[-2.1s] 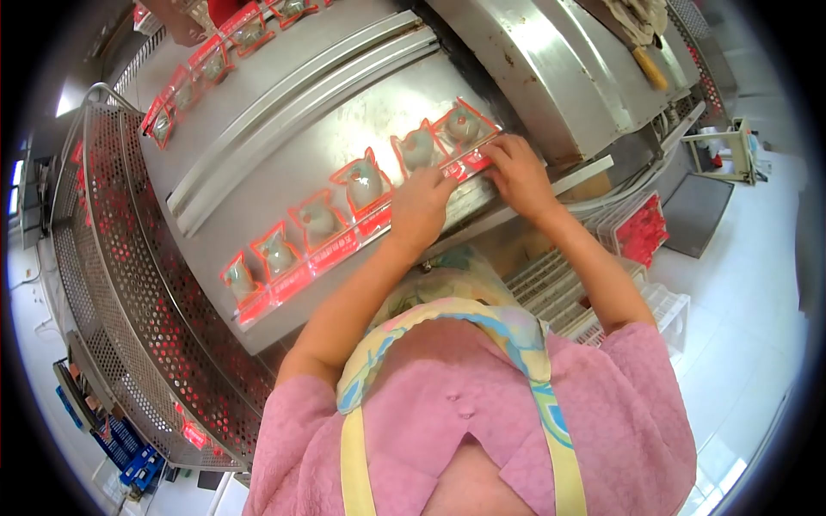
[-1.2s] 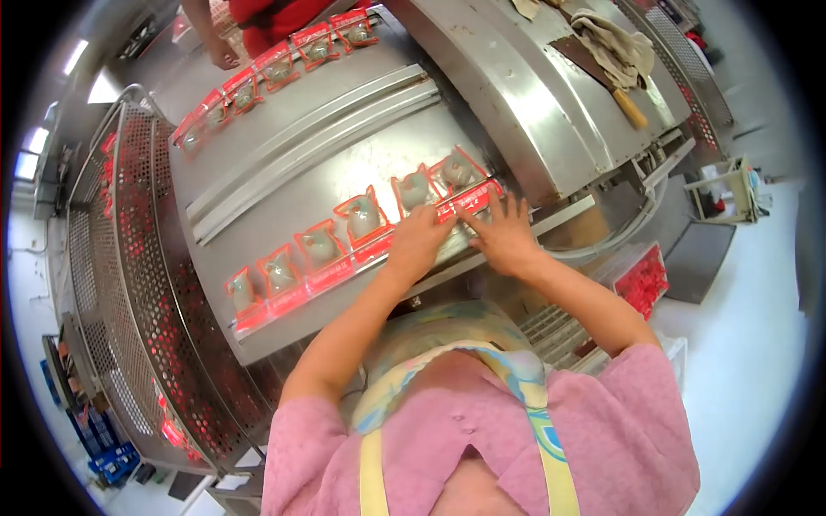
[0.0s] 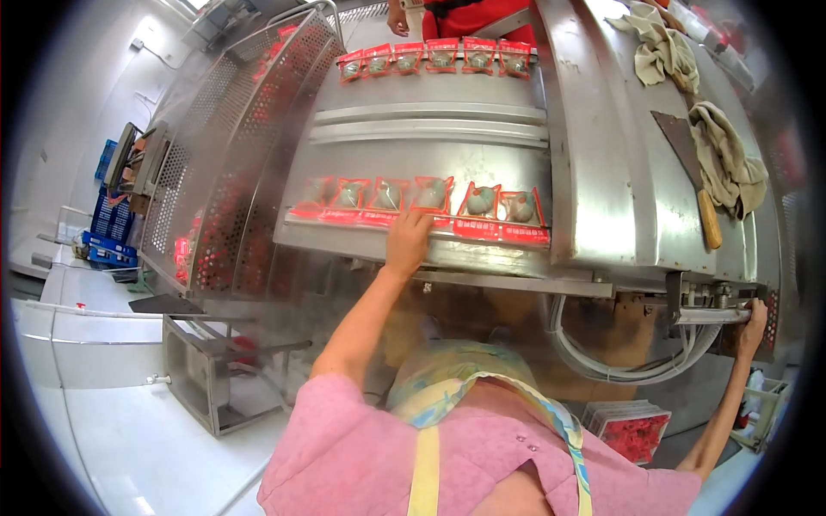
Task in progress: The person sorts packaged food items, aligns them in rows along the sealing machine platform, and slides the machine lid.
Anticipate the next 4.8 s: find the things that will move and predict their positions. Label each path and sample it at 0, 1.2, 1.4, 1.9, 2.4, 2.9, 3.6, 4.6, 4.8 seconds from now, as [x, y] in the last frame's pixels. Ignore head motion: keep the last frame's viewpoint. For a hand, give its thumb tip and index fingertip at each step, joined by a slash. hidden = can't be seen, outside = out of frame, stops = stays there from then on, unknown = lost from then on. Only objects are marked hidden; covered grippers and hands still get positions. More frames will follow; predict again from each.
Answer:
stainless steel sealing machine lid: [652, 148] [431, 128] [411, 142] [423, 151] [463, 160] [474, 131] stops
bunch of sealed red egg packets: hidden hidden [693, 278] [693, 278] [693, 278] [693, 278] [693, 278] [716, 262] [754, 233]
left hand: [430, 227]/[430, 223] [352, 362]/[353, 353] [319, 322]/[320, 318] [337, 311]/[345, 296] [348, 301]/[351, 294] [525, 376]/[495, 320] [678, 267]/[666, 228] [727, 235]/[718, 240] [761, 204]/[757, 212]
right hand: [744, 307]/[750, 311] [593, 397]/[604, 397] [483, 365]/[492, 363] [467, 344]/[475, 336] [474, 330]/[483, 327] [534, 403]/[542, 374] [724, 324]/[747, 297] [750, 245]/[731, 242] [781, 234]/[768, 221]

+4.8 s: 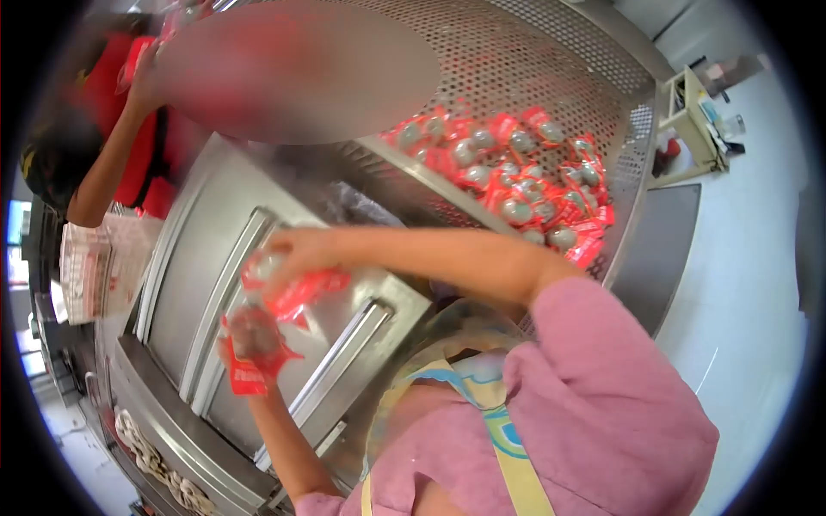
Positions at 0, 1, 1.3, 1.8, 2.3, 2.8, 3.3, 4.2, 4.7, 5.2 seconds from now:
bunch of sealed red egg packets: [277, 316] [543, 192] [543, 192] [543, 192] hidden hidden hidden hidden hidden hidden
left hand: [216, 335]/[241, 310] [529, 194]/[528, 152] [514, 328]/[519, 312] [514, 461]/[507, 459] outside outside outside [485, 513]/[494, 511] [479, 502]/[488, 506] outside
right hand: [274, 293]/[270, 265] [575, 253]/[583, 218] [505, 432]/[506, 417] [478, 493]/[485, 483] outside outside outside outside outside outside

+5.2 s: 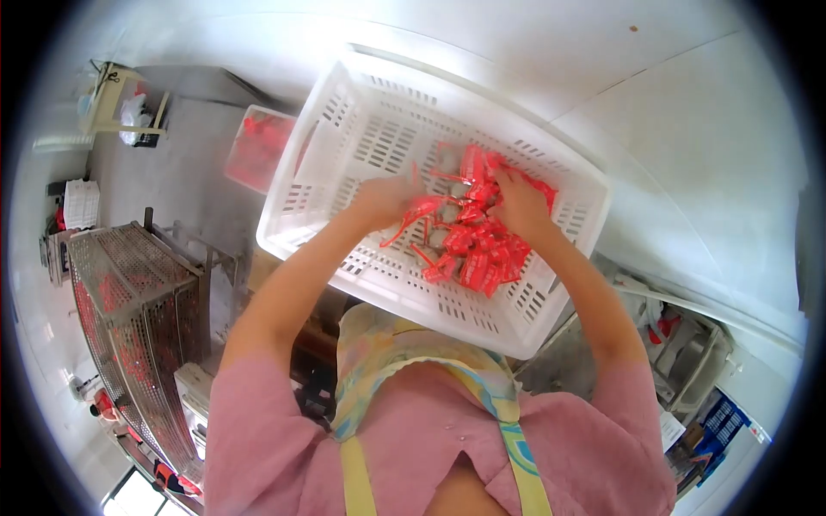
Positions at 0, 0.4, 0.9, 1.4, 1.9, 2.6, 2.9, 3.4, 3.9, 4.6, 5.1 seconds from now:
red and clear egg packet: [410, 213] [383, 219] [293, 345] [242, 455] [285, 492] [286, 493] [292, 484] [302, 491] [319, 491] stops
red and clear egg packet: hidden hidden hidden [240, 297] [253, 457] [240, 450] [234, 447] [226, 441] stops
red and clear egg packet: [475, 168] [456, 167] [452, 180] [197, 315] [241, 475] [240, 472] [240, 469] [240, 459] stops
left hand: [410, 207]/[420, 197] [372, 235]/[378, 217] [298, 358]/[283, 347] [261, 459]/[248, 461] [288, 495]/[283, 492] [292, 493]/[300, 504] [293, 485]/[293, 477] [304, 491]/[305, 489] [329, 492]/[334, 495] stops
right hand: [494, 210]/[496, 173] [479, 187]/[473, 149] [469, 175]/[469, 169] [216, 308]/[218, 306] [233, 470]/[230, 467] [239, 460]/[234, 459] [240, 479]/[235, 477] [292, 494]/[290, 489] [307, 484]/[303, 479] stops

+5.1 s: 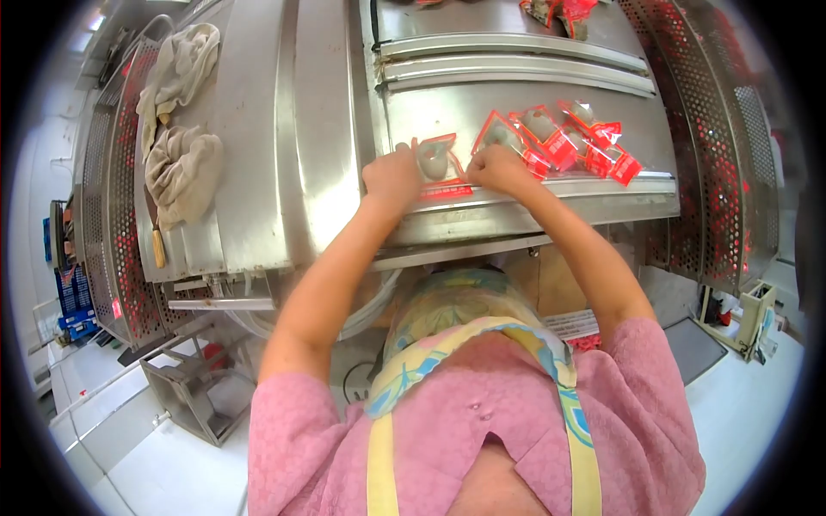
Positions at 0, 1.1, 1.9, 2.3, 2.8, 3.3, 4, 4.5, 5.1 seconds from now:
red and clear egg packet: [439, 166] [421, 176] stops
red and clear egg packet: [503, 138] [494, 144] [485, 154] [485, 154] [479, 165] [481, 167] [472, 172] stops
red and clear egg packet: [545, 134] [545, 134] [545, 134] [545, 134] [545, 134] [545, 134] [553, 146] [550, 153] [542, 145]
left hand: [414, 168]/[403, 163] [520, 154]/[520, 159] [482, 169]/[472, 160] [478, 175]/[465, 154] [468, 168]/[461, 152] [502, 204]/[502, 183] [559, 146]/[551, 154] [551, 164]/[538, 152] [533, 165]/[524, 141]
right hand: [467, 176]/[478, 175] [531, 148]/[531, 162] [523, 163]/[530, 167] [523, 173]/[531, 173] [518, 169]/[527, 172] [539, 180]/[537, 174] [592, 144]/[588, 143] [575, 166]/[575, 171] [568, 165]/[573, 166]

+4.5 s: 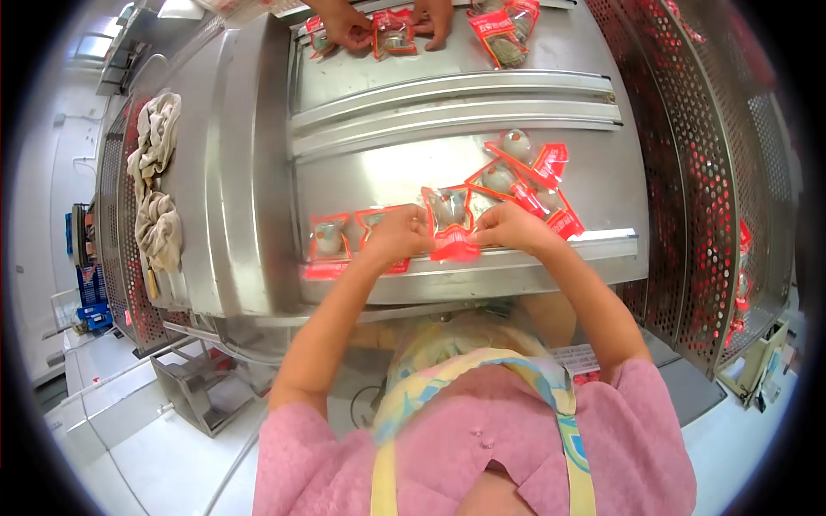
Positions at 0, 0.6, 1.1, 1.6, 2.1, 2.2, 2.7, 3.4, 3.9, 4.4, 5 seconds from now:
red and clear egg packet: [505, 183] [505, 183] [505, 183] [505, 183] [509, 193] [511, 193] [525, 211] [508, 215] [512, 227] [510, 220] [510, 220]
red and clear egg packet: [555, 213] [555, 213] [555, 213] [555, 213] [544, 203] [544, 200] [573, 197] [573, 197] [573, 197] [571, 205] [585, 201]
left hand: [436, 240]/[428, 225] [424, 238]/[410, 214] [419, 226]/[406, 205] [444, 272]/[445, 259] [516, 202]/[517, 210] [519, 204]/[516, 211] [526, 226]/[521, 226] [480, 227]/[478, 215] [495, 229]/[492, 215] [559, 236]/[549, 222] [566, 215]/[554, 203]
right hand: [471, 239]/[478, 242] [470, 235]/[479, 234] [469, 231]/[478, 233] [493, 257]/[498, 249] [554, 221]/[551, 188] [556, 214]/[551, 185] [557, 224]/[563, 222] [531, 232]/[543, 231] [540, 235]/[549, 233] [587, 203]/[590, 213] [593, 210]/[596, 212]

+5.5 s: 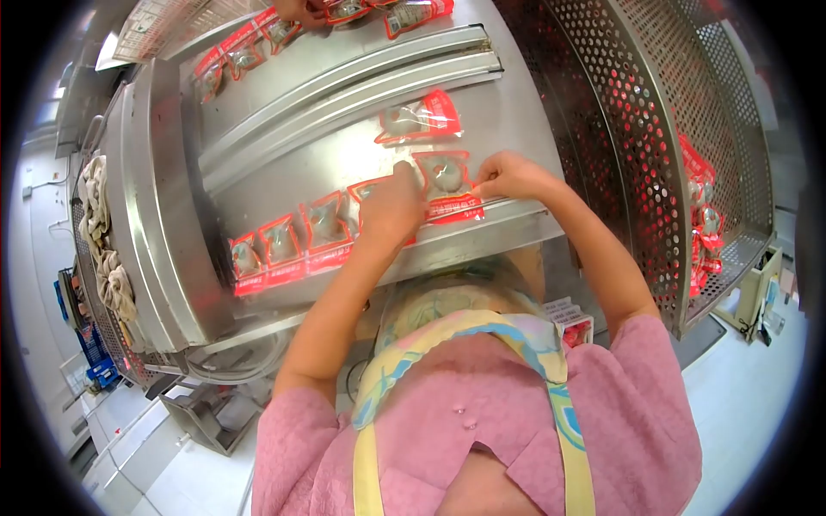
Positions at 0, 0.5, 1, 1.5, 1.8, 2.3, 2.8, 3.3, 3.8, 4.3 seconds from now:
red and clear egg packet: [448, 184] [441, 192] [444, 189] [464, 174] stops
red and clear egg packet: [419, 119] [419, 119] [426, 119] [508, 147] [508, 152] [504, 141] [493, 159] [503, 175] stops
left hand: [422, 208]/[407, 175] [427, 224]/[425, 184] [447, 241]/[465, 220] [507, 159]/[507, 165] [511, 165]/[510, 170] [507, 151]/[501, 152] [488, 188]/[467, 163] [486, 190]/[468, 147] [510, 217]/[522, 205] [494, 224]/[503, 206]
right hand: [480, 196]/[487, 191] [478, 176]/[487, 174] [443, 109]/[443, 113] [532, 159]/[531, 167] [538, 148]/[547, 158] [540, 144]/[539, 150] [528, 180]/[537, 175] [534, 181]/[541, 183] [512, 143]/[519, 146] [530, 217]/[532, 208]

